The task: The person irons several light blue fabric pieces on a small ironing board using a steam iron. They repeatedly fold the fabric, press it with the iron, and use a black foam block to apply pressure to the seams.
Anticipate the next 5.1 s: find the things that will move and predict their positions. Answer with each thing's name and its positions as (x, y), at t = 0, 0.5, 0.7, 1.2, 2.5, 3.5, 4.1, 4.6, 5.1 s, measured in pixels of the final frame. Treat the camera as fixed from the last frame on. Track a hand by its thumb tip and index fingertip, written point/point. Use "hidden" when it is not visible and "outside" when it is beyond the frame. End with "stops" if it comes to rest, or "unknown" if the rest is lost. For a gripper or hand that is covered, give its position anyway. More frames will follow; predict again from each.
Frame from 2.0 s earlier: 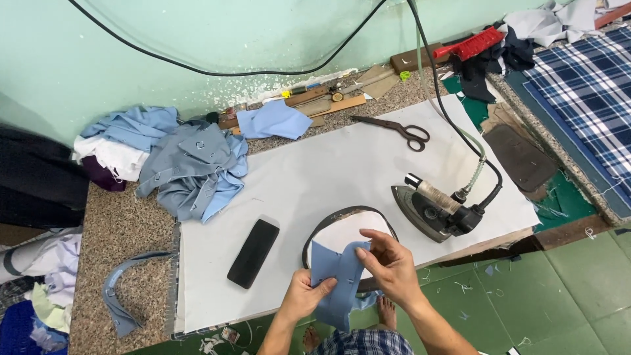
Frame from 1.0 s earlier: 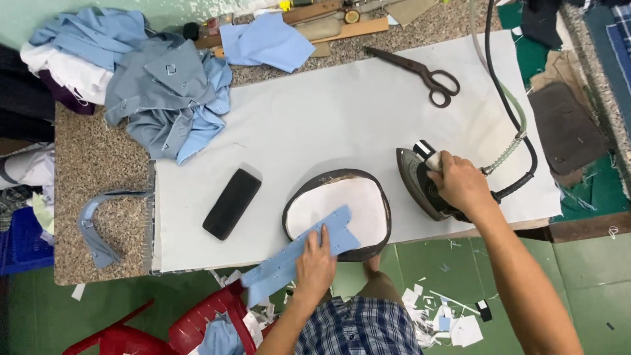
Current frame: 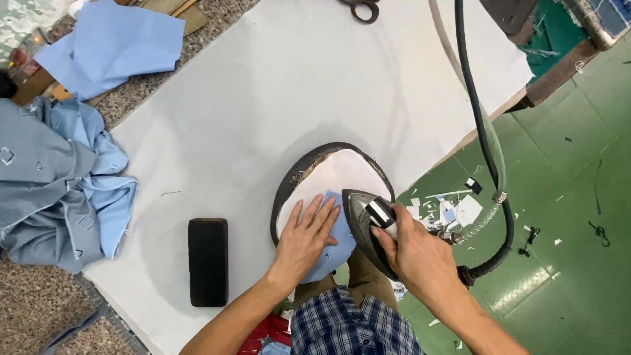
light blue fabric collar: (330, 252) (337, 244) (337, 242) (335, 246) (364, 283) outside (396, 270) (369, 241) (361, 260)
steam iron: (385, 235) (387, 223) (386, 220) (390, 218) (459, 95) stops
left hand: (337, 240)/(339, 206) (337, 236)/(338, 206) (336, 231)/(338, 205) (340, 233)/(336, 207) (358, 275)/(349, 263) (395, 311)/(391, 314) (396, 277)/(390, 266) (357, 246)/(353, 242) (349, 261)/(351, 252)
right hand: (376, 231)/(395, 210) (376, 231)/(401, 219) (376, 230)/(401, 218) (374, 225)/(393, 208) (374, 277)/(367, 278) (411, 311)/(408, 302) (397, 262)/(404, 259) (388, 232)/(391, 228) (380, 255)/(376, 250)

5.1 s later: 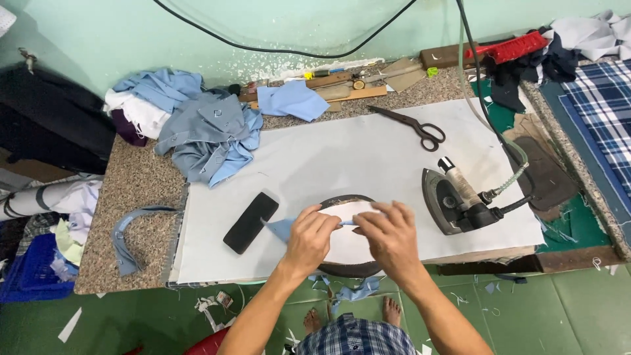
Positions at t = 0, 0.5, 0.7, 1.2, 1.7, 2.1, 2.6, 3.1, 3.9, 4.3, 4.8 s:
light blue fabric collar: (343, 224) (348, 230) (352, 224) (352, 234) (359, 234) (398, 251) (426, 261) (417, 259) (303, 216) (321, 190) (331, 213)
left hand: (337, 222)/(341, 222) (345, 227)/(342, 227) (337, 224)/(337, 223) (343, 231)/(342, 232) (340, 230)/(341, 229) (341, 241)/(343, 242) (349, 244)/(348, 241) (349, 245)/(348, 246) (278, 177)/(275, 210) (349, 237)/(349, 221) (347, 264)/(346, 246)
right hand: (354, 224)/(353, 219) (358, 224)/(354, 225) (363, 222)/(363, 221) (359, 229)/(353, 230) (367, 231)/(362, 232) (364, 241)/(360, 243) (362, 243)/(358, 245) (356, 244)/(353, 246) (421, 207)/(431, 193) (464, 226)/(472, 193) (451, 190)/(463, 184)

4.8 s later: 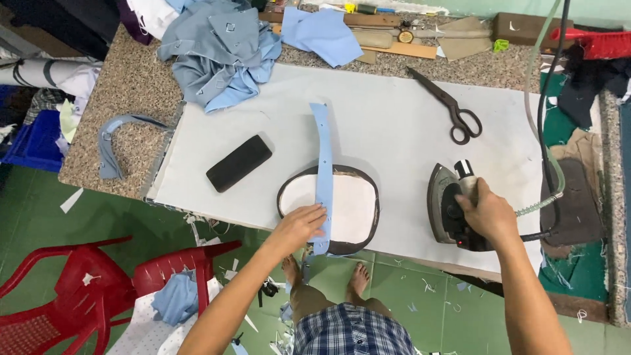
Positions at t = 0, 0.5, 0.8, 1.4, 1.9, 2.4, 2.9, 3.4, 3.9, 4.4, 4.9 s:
steam iron: (458, 207) (425, 206) (340, 197) (324, 203) (320, 214) (323, 219) (321, 222) (325, 185) (330, 171) (319, 202) (319, 220)
left hand: (322, 236)/(327, 218) (326, 239)/(323, 176) (328, 237)/(317, 174) (313, 237)/(301, 184) (309, 235)/(294, 185) (310, 233)/(294, 185) (310, 231)/(289, 184) (313, 240)/(289, 187) (317, 238)/(291, 188) (304, 223)/(309, 190) (311, 236)/(292, 183)
right hand: (460, 195)/(476, 193) (420, 198)/(435, 178) (335, 173)/(356, 176) (333, 181)/(349, 195) (326, 191)/(342, 204) (328, 196)/(346, 196) (326, 204)/(339, 217) (332, 170)/(348, 180) (340, 146)/(357, 160) (329, 181)/(346, 195) (327, 200)/(342, 214)

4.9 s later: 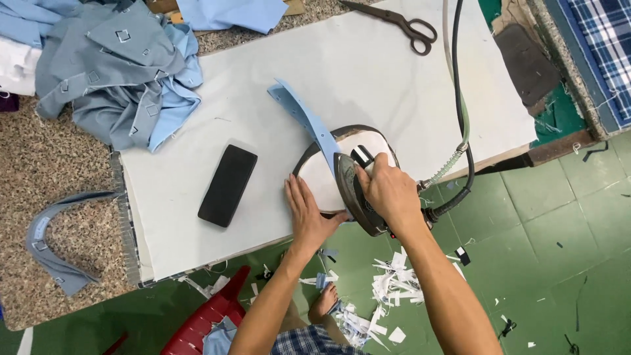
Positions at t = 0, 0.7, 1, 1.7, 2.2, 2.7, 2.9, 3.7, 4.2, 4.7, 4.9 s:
steam iron: (365, 193) (348, 157) (345, 148) (355, 190) (361, 201) (354, 168) (351, 160) (355, 170) (370, 184) (447, 191) (455, 144)
black foam block: (228, 185) (228, 185) (228, 185) (228, 185) (228, 185) (228, 185) (228, 185) (256, 161) (258, 183) (344, 174) (346, 176)
left hand: (349, 216)/(300, 176) (353, 219)/(300, 178) (350, 219)/(299, 178) (338, 213)/(299, 181) (349, 222)/(298, 180) (355, 224)/(299, 178) (354, 225)/(300, 178) (282, 173)/(258, 145) (274, 189)/(253, 169) (366, 175)/(344, 153) (363, 174)/(343, 157)
right hand: (358, 170)/(377, 176) (339, 132)/(359, 136) (335, 119)/(355, 124) (344, 165)/(362, 167) (349, 177)/(369, 181) (344, 142)/(361, 147) (341, 132)/(358, 138) (348, 145)/(366, 153) (358, 172)/(374, 172) (431, 178)/(440, 167) (439, 127)/(451, 123)

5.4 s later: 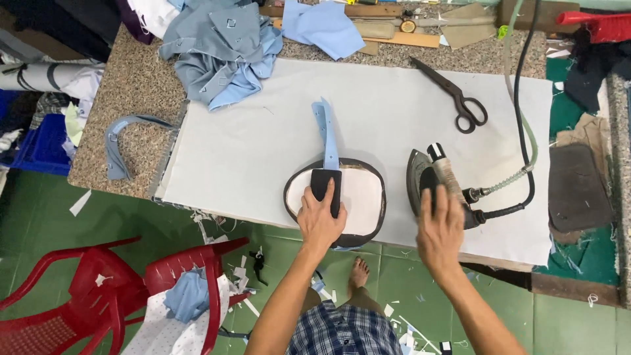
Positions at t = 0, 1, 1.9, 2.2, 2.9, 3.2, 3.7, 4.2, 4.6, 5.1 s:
light blue fabric collar: (331, 162) (330, 160) (332, 156) (330, 155) (321, 189) (321, 189) (329, 201) stops
black foam block: (325, 195) (317, 196) (319, 191) (320, 190) (282, 165) (262, 173) stops
left hand: (341, 204)/(332, 181) (328, 205)/(326, 178) (331, 201)/(328, 174) (332, 200)/(328, 172) (296, 162)/(281, 139) (312, 204)/(310, 184) (315, 236)/(329, 227) (328, 234)/(334, 185) (326, 234)/(333, 184) (326, 237)/(336, 188)
right hand: (432, 217)/(428, 193) (306, 248)/(307, 248) (329, 238)/(324, 250) (330, 233)/(327, 238) (353, 283)/(356, 280) (368, 272)/(372, 267) (347, 162)/(347, 167) (334, 157)/(343, 163) (352, 170)/(363, 158) (447, 209)/(456, 185)

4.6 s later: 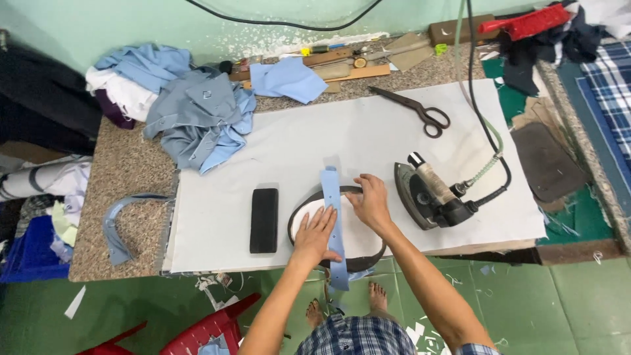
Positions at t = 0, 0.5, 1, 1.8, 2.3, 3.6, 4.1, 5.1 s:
light blue fabric collar: (335, 229) (338, 230) (338, 228) (333, 225) (335, 214) (332, 226) (332, 226) (333, 206)
steam iron: (430, 195) (428, 193) (389, 210) (352, 226) (344, 253) (342, 200) (341, 222) (334, 227)
left hand: (342, 261)/(335, 212) (342, 265)/(339, 215) (342, 266)/(333, 209) (340, 271)/(329, 212) (336, 223)/(341, 195) (318, 205)/(310, 170) (323, 207)/(324, 180) (326, 201)/(331, 182)
right hand: (349, 194)/(356, 181) (445, 207)/(445, 184) (380, 199)/(392, 182) (352, 198)/(371, 208) (344, 233)/(363, 242) (342, 178)/(360, 187) (340, 195)/(358, 206) (336, 209)/(352, 222)

